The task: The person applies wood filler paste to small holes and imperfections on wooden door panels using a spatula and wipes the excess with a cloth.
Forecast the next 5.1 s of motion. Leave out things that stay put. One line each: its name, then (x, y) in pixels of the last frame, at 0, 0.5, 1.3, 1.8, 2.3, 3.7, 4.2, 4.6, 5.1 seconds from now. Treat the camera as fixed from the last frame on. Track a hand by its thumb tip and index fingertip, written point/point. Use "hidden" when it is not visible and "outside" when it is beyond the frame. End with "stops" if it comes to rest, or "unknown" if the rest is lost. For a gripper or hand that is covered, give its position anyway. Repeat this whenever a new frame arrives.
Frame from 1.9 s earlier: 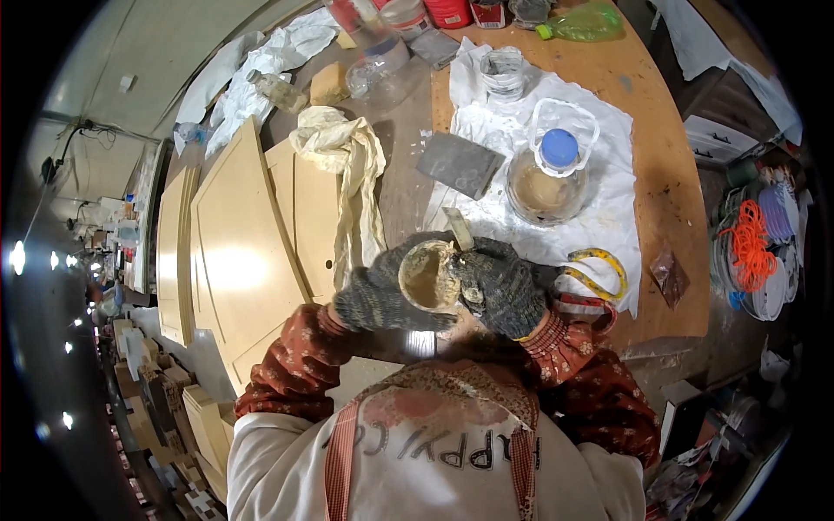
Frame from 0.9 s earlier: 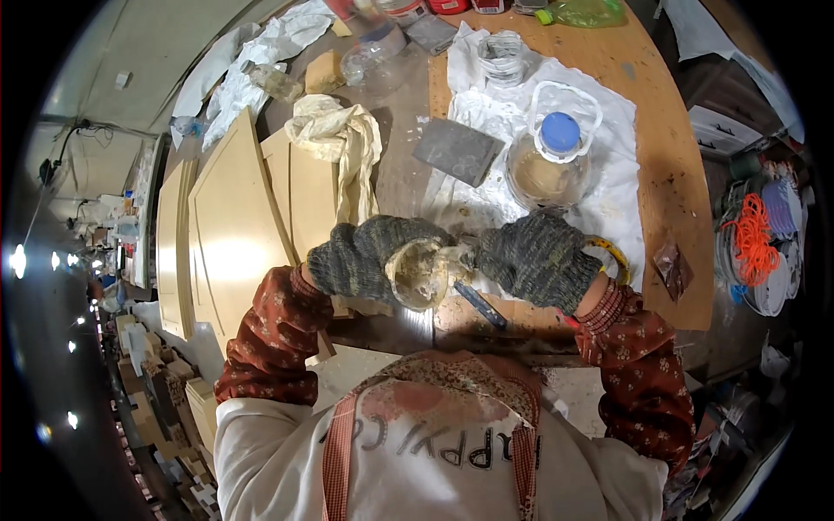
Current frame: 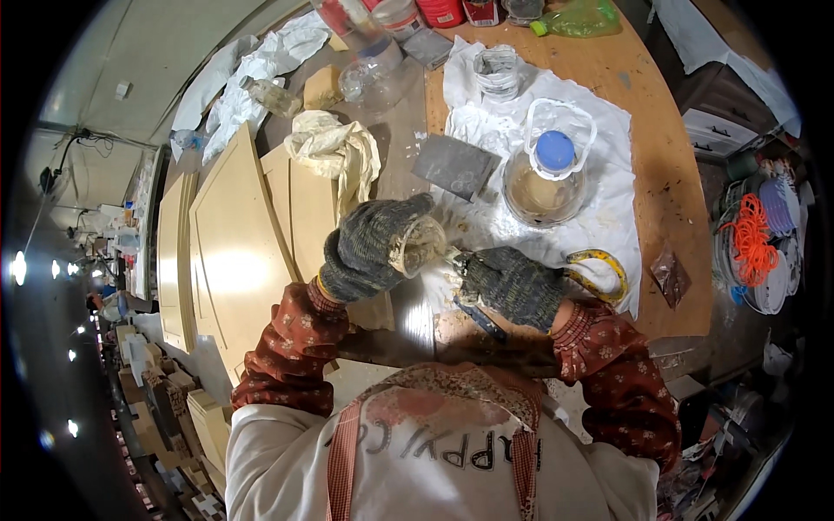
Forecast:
small plastic cup of wood filler: (418, 246) (421, 254) (407, 264) (406, 269) (403, 256) (397, 276) (398, 297) (406, 323) (398, 290)
small paste-covered spatula: (453, 255) (464, 232) (445, 259) (419, 254) hidden hidden (425, 281) (426, 296) (432, 280)
left hand: (431, 256)/(433, 204) (430, 260)/(417, 206) (414, 292)/(424, 231) (411, 284)/(433, 227) (412, 271)/(429, 211) (396, 291)/(412, 236) (408, 307)/(402, 243) (411, 349)/(420, 281) (402, 323)/(411, 267)
right hand: (476, 286)/(460, 262) (460, 278)/(450, 253) (458, 280)/(470, 259) (458, 272)/(452, 259) (447, 267)/(441, 252) (489, 303)/(489, 294) (435, 295)/(439, 275) (439, 318)/(439, 286) (468, 307)/(461, 287)

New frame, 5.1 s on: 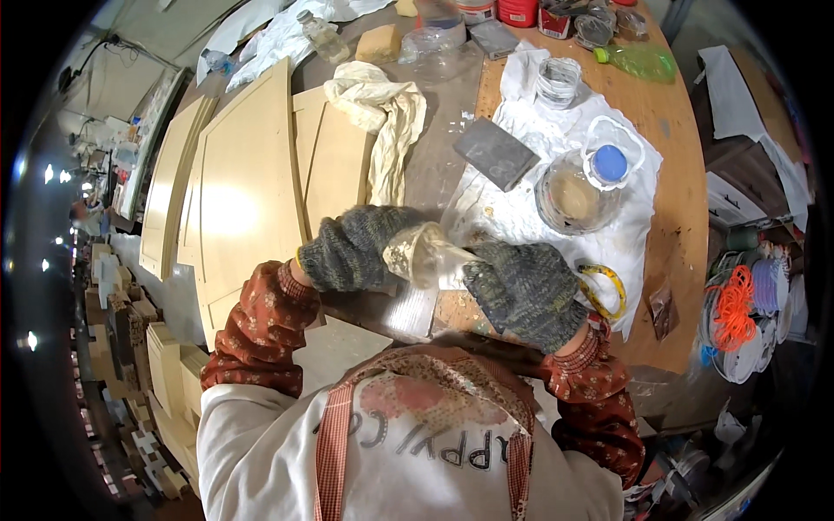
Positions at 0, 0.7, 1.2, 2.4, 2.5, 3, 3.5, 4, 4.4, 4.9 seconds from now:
small plastic cup of wood filler: (416, 255) (418, 252) (419, 250) (395, 324) (400, 325) (387, 329) (386, 319) (382, 325) (347, 340) (296, 363)
small paste-covered spatula: (453, 253) (534, 252) (539, 264) (375, 309) (370, 313) (370, 313) hidden hidden hidden hidden
left hand: (411, 289)/(434, 235) (441, 216)/(452, 199) (420, 271)/(438, 216) (399, 357)/(391, 291) (402, 355)/(393, 292) (393, 356)/(388, 291) (394, 343)/(390, 279) (388, 343)/(377, 301) (352, 352)/(345, 319) (298, 370)/(288, 336)
right hand: (482, 288)/(479, 266) (541, 290)/(544, 271) (535, 281)/(542, 260) (421, 322)/(388, 305) (417, 324)/(384, 309) (414, 323)/(386, 305) (429, 309)/(402, 291) (390, 325)/(370, 321) (362, 341)/(360, 335) (329, 375)/(323, 370)

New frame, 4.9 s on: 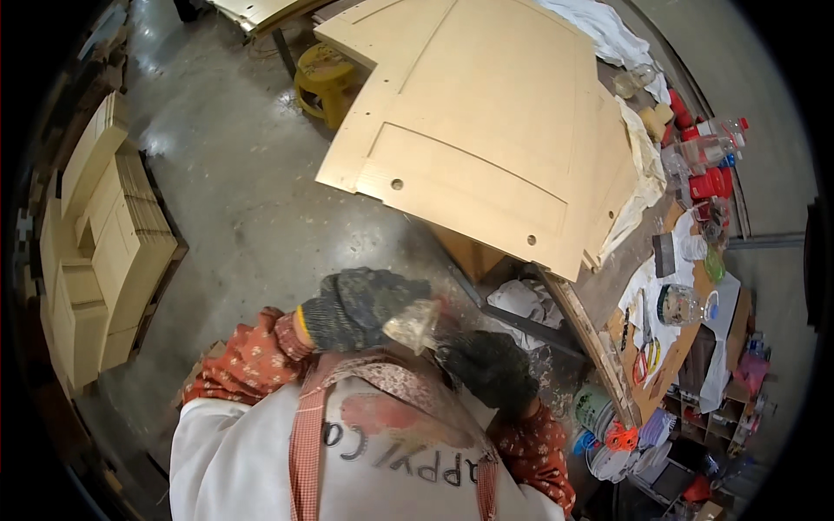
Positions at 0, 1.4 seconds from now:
small plastic cup of wood filler: (413, 326) (308, 219)
left hand: (404, 335)/(428, 285) (306, 237)/(331, 208)
right hand: (452, 363)/(445, 353) (330, 263)/(337, 239)

